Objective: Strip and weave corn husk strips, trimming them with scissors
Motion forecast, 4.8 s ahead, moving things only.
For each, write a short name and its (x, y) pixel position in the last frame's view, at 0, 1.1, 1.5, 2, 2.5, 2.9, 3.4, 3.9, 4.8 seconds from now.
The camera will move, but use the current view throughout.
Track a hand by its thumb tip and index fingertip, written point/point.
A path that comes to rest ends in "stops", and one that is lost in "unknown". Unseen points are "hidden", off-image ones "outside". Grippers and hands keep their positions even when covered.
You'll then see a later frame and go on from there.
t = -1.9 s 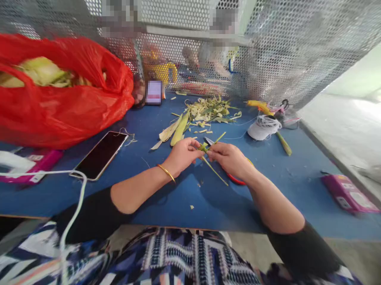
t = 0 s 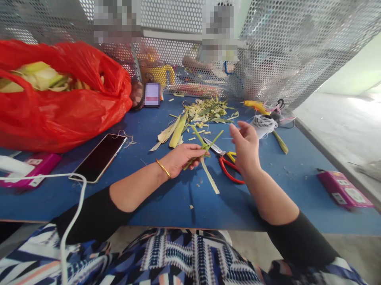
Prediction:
woven corn husk strips: (205, 150) (198, 136) (195, 137) (196, 138) (195, 139) (198, 142) (204, 154) (208, 169) (207, 172)
left hand: (209, 153)/(209, 157) (204, 144)/(206, 140) (201, 139)/(197, 137) (199, 142)/(197, 140) (207, 138)/(197, 143) (202, 132)/(196, 145) (211, 155)/(202, 159) (220, 163)/(211, 172) (217, 168)/(215, 178)
right hand: (226, 126)/(230, 127) (194, 151)/(195, 158) (193, 161)/(198, 170) (206, 137)/(208, 140) (205, 143)/(206, 151) (229, 120)/(222, 133) (217, 132)/(222, 150) (202, 148)/(208, 157) (207, 143)/(211, 157)

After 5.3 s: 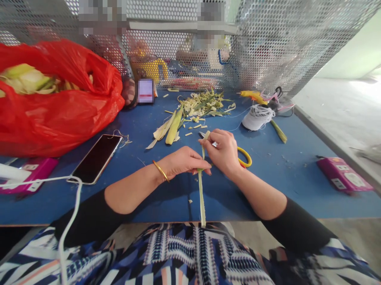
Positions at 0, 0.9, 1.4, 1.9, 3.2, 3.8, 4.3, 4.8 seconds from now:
woven corn husk strips: (201, 169) (202, 153) (195, 139) (193, 138) (204, 155) (203, 154) (194, 133) (192, 136)
left hand: (213, 167)/(211, 175) (211, 152)/(206, 160) (201, 127)/(196, 143) (200, 136)/(193, 144) (207, 148)/(208, 161) (215, 156)/(203, 167) (202, 137)/(201, 139) (199, 140)/(199, 140)
right hand: (200, 139)/(209, 150) (203, 133)/(208, 143) (197, 145)/(199, 134) (206, 133)/(210, 138) (206, 130)/(209, 136) (200, 138)/(204, 146) (190, 148)/(195, 158) (191, 153)/(194, 162)

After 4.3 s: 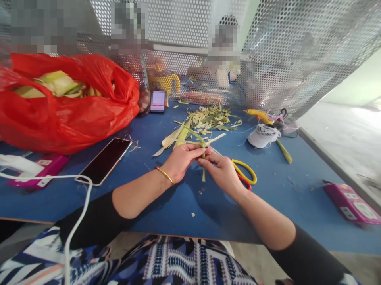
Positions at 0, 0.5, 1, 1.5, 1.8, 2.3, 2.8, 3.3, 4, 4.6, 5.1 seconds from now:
woven corn husk strips: (203, 146) (201, 148) (201, 149) (200, 150) (199, 150) (202, 147) (213, 142) (202, 149) (200, 152) (201, 157) (203, 164)
left hand: (211, 150)/(209, 153) (207, 153)/(207, 153) (210, 150)/(207, 153) (211, 151)/(207, 155) (208, 149)/(205, 154) (205, 144)/(207, 149) (199, 138)/(202, 141) (209, 148)/(207, 151) (210, 152)/(202, 156) (211, 155)/(207, 160) (210, 159)/(209, 169)
right hand: (197, 160)/(202, 171) (198, 164)/(201, 174) (210, 147)/(210, 152) (210, 145)/(211, 153) (215, 143)/(216, 148) (199, 156)/(200, 159) (213, 149)/(214, 155) (207, 156)/(208, 162) (200, 162)/(205, 169) (209, 146)/(211, 154) (222, 140)/(225, 137)

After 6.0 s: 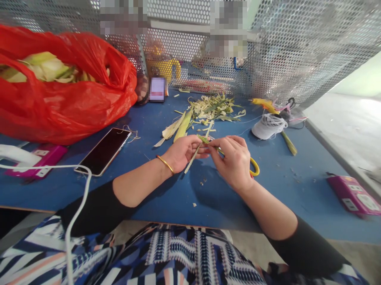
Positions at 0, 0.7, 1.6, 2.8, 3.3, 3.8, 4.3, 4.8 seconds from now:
woven corn husk strips: (204, 140) (201, 142) (195, 137) (201, 139) (204, 143) (206, 144) (205, 148) (213, 161)
left hand: (205, 143)/(210, 141) (207, 147)/(208, 147) (201, 142)/(200, 139) (206, 143)/(203, 144) (205, 147)/(201, 143) (206, 149)/(201, 145) (209, 153)/(208, 152) (211, 162)/(210, 169)
right hand: (211, 145)/(207, 149) (204, 151)/(199, 156) (206, 153)/(196, 153) (213, 145)/(210, 139) (216, 137)/(216, 140) (215, 150)/(216, 157) (209, 146)/(213, 155) (213, 140)/(219, 148)

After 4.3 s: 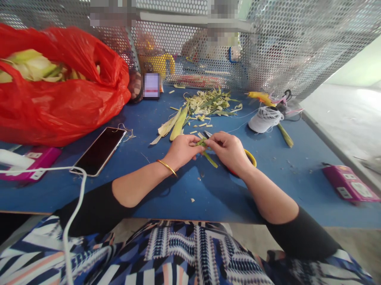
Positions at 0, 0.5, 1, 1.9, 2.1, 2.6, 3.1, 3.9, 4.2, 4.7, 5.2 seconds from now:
woven corn husk strips: (202, 143) (210, 156) (207, 154) (205, 143) (201, 141) (201, 138) (199, 136) (200, 139) (206, 146) stops
left hand: (206, 148)/(205, 148) (208, 158)/(207, 164) (214, 157)/(208, 164) (209, 146)/(208, 150) (206, 138)/(206, 144) (206, 140)/(203, 142) (198, 129)/(202, 137) (206, 131)/(203, 141) (211, 144)/(207, 152) (211, 142)/(211, 154) (215, 152)/(209, 157)
right hand: (205, 142)/(210, 150) (209, 135)/(215, 143) (210, 130)/(216, 138) (214, 128)/(215, 135) (215, 131)/(213, 128) (197, 153)/(197, 159) (205, 137)/(206, 141) (207, 137)/(208, 146) (205, 135)/(212, 144) (211, 132)/(217, 141) (212, 131)/(216, 135)

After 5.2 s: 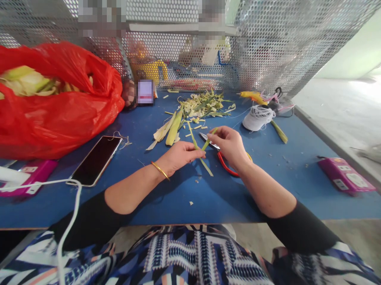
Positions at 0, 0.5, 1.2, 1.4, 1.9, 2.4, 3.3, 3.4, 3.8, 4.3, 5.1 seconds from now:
woven corn husk strips: (201, 150) (205, 161) (204, 163) (204, 157) (200, 147) (193, 132) (192, 135) (190, 134) (194, 141) (201, 146) (199, 149)
left hand: (209, 153)/(204, 159) (213, 156)/(210, 167) (215, 162)/(211, 173) (214, 152)/(209, 165) (207, 147)/(203, 155) (203, 136)/(203, 135) (196, 138)/(199, 136) (194, 137)/(197, 134) (205, 137)/(194, 146) (209, 148)/(204, 152) (207, 149)/(201, 155)
right hand: (206, 133)/(210, 136) (195, 146)/(199, 150) (204, 138)/(209, 145) (207, 134)/(208, 140) (198, 139)/(205, 148) (199, 141)/(202, 149) (192, 150)/(200, 161) (201, 140)/(203, 149) (195, 149)/(201, 161) (201, 136)/(204, 143) (202, 138)/(206, 145)

